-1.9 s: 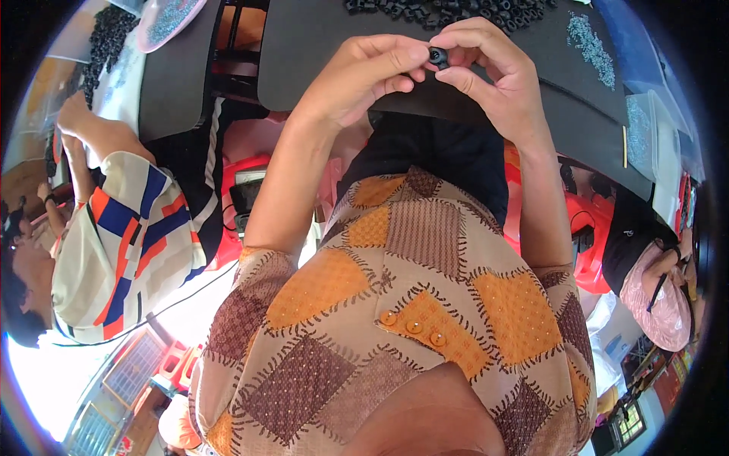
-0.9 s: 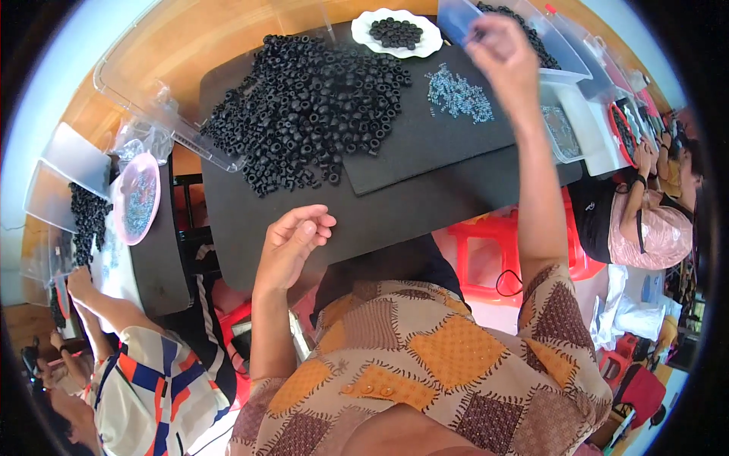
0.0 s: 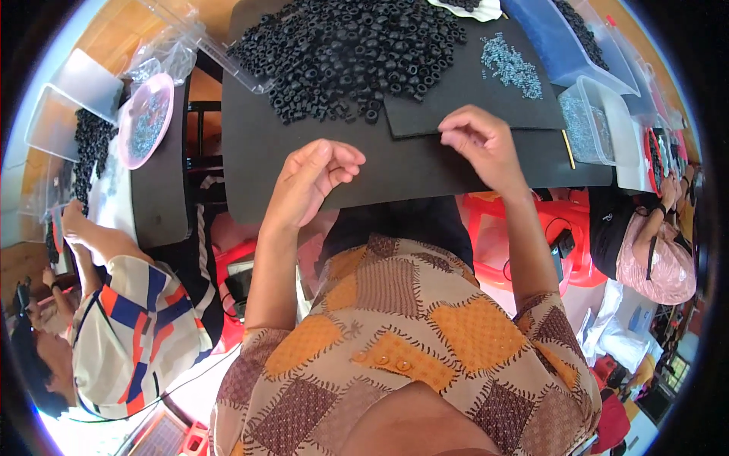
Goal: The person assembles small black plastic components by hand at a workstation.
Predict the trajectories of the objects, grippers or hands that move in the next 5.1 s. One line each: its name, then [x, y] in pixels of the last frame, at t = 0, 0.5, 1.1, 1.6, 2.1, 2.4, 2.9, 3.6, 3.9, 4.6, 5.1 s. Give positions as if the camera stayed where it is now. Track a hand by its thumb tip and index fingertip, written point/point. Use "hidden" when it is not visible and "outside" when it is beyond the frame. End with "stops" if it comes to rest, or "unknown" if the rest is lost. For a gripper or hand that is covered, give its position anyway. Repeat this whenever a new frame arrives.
round black plastic cord lock housing: hidden [403, 64] [353, 157] [339, 145] [338, 140] [329, 137] [333, 143] [295, 132] [300, 130] [324, 145] [324, 160]
small metal spring: hidden hidden hidden hidden [483, 69] [386, 114] [346, 119] [296, 129] [303, 129] hidden hidden
black plastic cord lock plunger: hidden hidden hidden hidden hidden hidden hidden [349, 109] [340, 112] [336, 145] [336, 158]
left hand: [320, 142]/[347, 162] [328, 147]/[353, 160] [344, 157]/[347, 134] [335, 156]/[332, 137] [332, 152]/[330, 129] [323, 150]/[322, 125] [331, 155]/[328, 130] [287, 146]/[294, 122] [286, 143]/[294, 118] [317, 158]/[318, 132] [327, 174]/[322, 152]
right hand: [448, 133]/[444, 130] [409, 72]/[405, 57] [363, 163]/[358, 152] [482, 70]/[488, 66] [484, 75]/[481, 64] [400, 116]/[395, 108] [342, 147]/[339, 137] [352, 112]/[351, 100] [346, 111]/[339, 100] [343, 151]/[342, 141] [340, 166]/[343, 156]

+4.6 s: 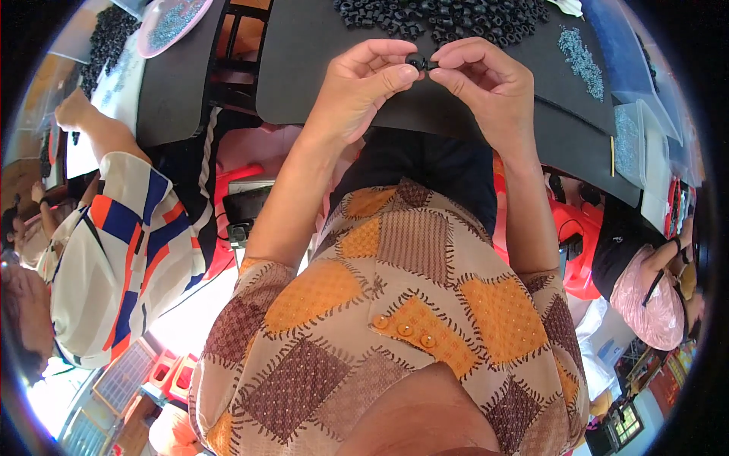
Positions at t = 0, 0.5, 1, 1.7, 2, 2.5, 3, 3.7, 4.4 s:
round black plastic cord lock housing: [415, 63] [409, 78] [423, 89] [435, 96] [436, 94] [442, 94] [423, 79] [421, 45] [421, 48]
black plastic cord lock plunger: [431, 65] [423, 79] [431, 89] hidden hidden hidden hidden hidden hidden
left hand: [404, 73]/[409, 48] [409, 92]/[409, 68] [417, 97]/[427, 79] [434, 103]/[435, 76] [437, 102]/[436, 84] [439, 103]/[431, 88] [417, 87]/[416, 74] [411, 55]/[415, 49] [413, 50]/[418, 42]
right hand: [436, 74]/[439, 63] [426, 89]/[432, 79] [430, 97]/[439, 84] [441, 100]/[442, 92] [445, 98]/[449, 94] [498, 66]/[491, 94] [471, 56]/[480, 84] [427, 58]/[428, 35] [437, 58]/[435, 46]

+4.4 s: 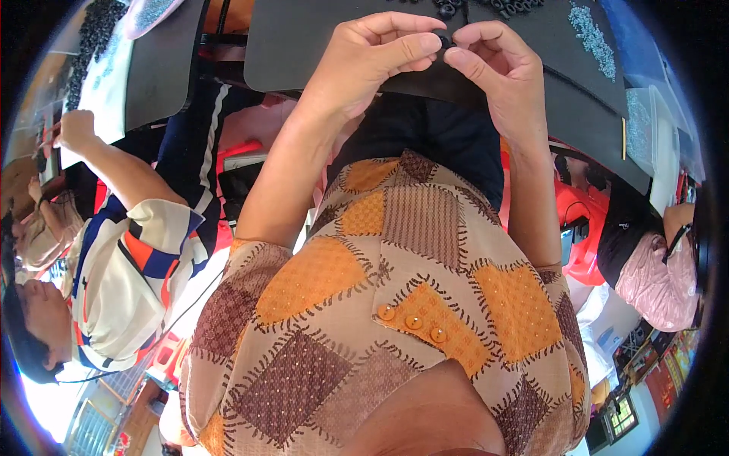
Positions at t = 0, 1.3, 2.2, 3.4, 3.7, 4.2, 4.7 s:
round black plastic cord lock housing: [442, 40] [454, 58] [468, 70] [464, 56] [466, 63] [463, 67] [459, 59]
left hand: [433, 43]/[438, 32] [454, 71]/[452, 59] [461, 67]/[462, 58] [457, 63]/[459, 44] [460, 72]/[466, 52] [456, 74]/[461, 59] [453, 64]/[455, 47]
right hand: [459, 52]/[457, 37] [472, 57]/[464, 78] [483, 61]/[476, 80] [479, 72]/[479, 50] [473, 72]/[476, 60] [469, 77]/[473, 68] [470, 68]/[475, 65]

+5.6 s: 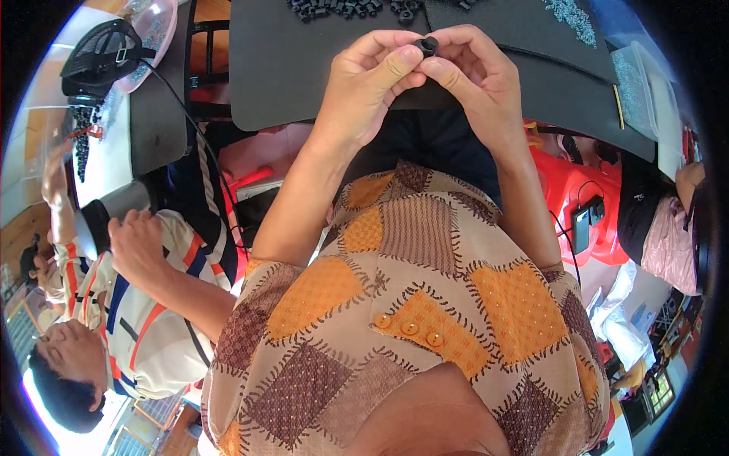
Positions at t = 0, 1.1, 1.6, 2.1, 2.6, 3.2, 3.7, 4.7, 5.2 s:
round black plastic cord lock housing: [427, 47] [438, 71] [449, 71] [466, 72] [464, 74] [465, 77] [460, 76] [458, 55] [459, 60]
black plastic cord lock plunger: [431, 43] [430, 70] hidden hidden hidden hidden hidden hidden [443, 58]
left hand: [407, 51]/[415, 38] [425, 80]/[426, 62] [437, 79]/[423, 70] [459, 84]/[440, 73] [460, 88]/[436, 83] [455, 81]/[438, 87] [455, 78]/[438, 89] [442, 52]/[434, 57] [423, 52]/[429, 47]
right hand: [431, 58]/[431, 37] [440, 77]/[435, 63] [453, 76]/[445, 67] [471, 74]/[462, 67] [471, 76]/[462, 66] [465, 90]/[463, 68] [460, 90]/[461, 68] [455, 68]/[458, 44] [452, 73]/[459, 45]

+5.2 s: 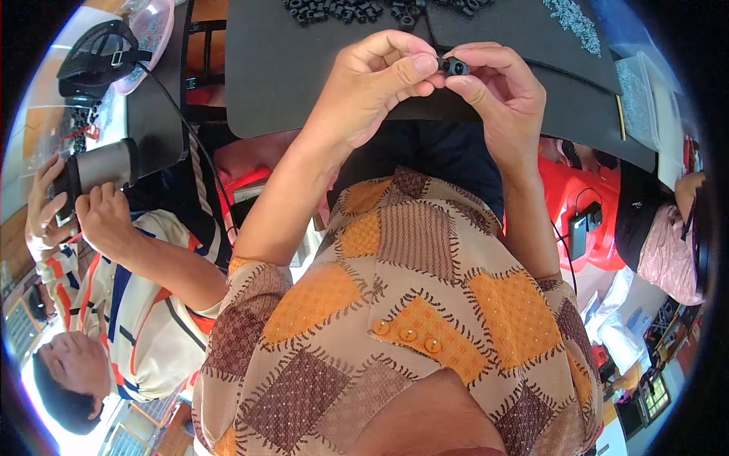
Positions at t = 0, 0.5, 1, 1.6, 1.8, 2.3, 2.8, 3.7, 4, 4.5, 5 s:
round black plastic cord lock housing: [457, 68] [443, 80] [436, 78] [428, 76] [420, 74] [421, 59] [415, 59] [430, 61] [439, 67] [443, 72] [431, 65]
left hand: [423, 60]/[429, 55] [427, 77]/[455, 61] [426, 80]/[447, 66] [419, 72]/[443, 66] [407, 65]/[428, 55] [413, 55]/[420, 35] [406, 45]/[420, 32] [429, 71]/[419, 41] [433, 77]/[430, 43] [435, 78]/[439, 50] [440, 85]/[441, 58]
right hand: [450, 80]/[457, 54] [446, 91]/[449, 64] [430, 92]/[442, 59] [426, 89]/[436, 60] [431, 84]/[429, 55] [419, 69]/[419, 55] [414, 68]/[411, 47] [444, 78]/[438, 56] [445, 85]/[439, 59] [448, 89]/[445, 57] [462, 67]/[421, 60]

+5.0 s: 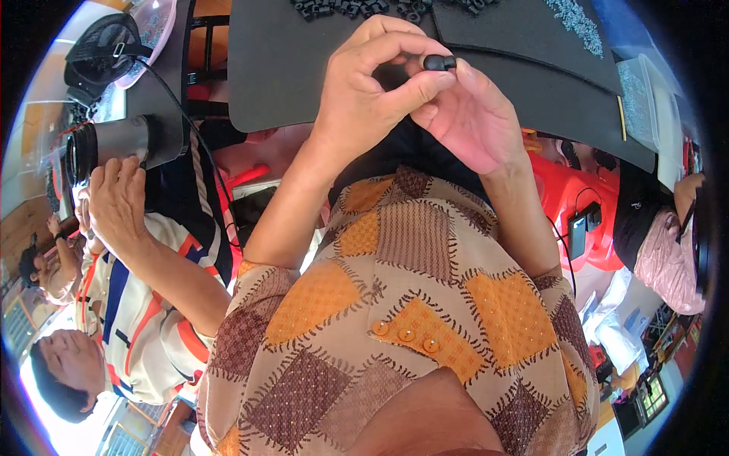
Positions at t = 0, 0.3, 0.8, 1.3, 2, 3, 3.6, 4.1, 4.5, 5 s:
round black plastic cord lock housing: [434, 63] [417, 62] [403, 79] [403, 57] [390, 56] hidden [404, 51] [413, 55] [414, 34] [440, 56]
black plastic cord lock plunger: [450, 63] [433, 64] hidden hidden hidden hidden hidden hidden hidden hidden
left hand: [443, 82]/[445, 56] [427, 79]/[427, 59] [389, 83]/[383, 76] [407, 71]/[407, 66] [394, 61]/[387, 44] [397, 54]/[392, 40] [408, 58]/[402, 40] [409, 61]/[404, 45] [415, 47]/[414, 38] [421, 57]/[431, 56]
right hand: [466, 65]/[424, 57] [448, 68]/[413, 62] [406, 87]/[388, 66] [402, 72]/[396, 50] [408, 65]/[400, 49] [404, 47]/[407, 44] [427, 12]/[425, 22] [551, 30]/[525, 45] [429, 63]/[423, 12] [431, 72]/[432, 42]

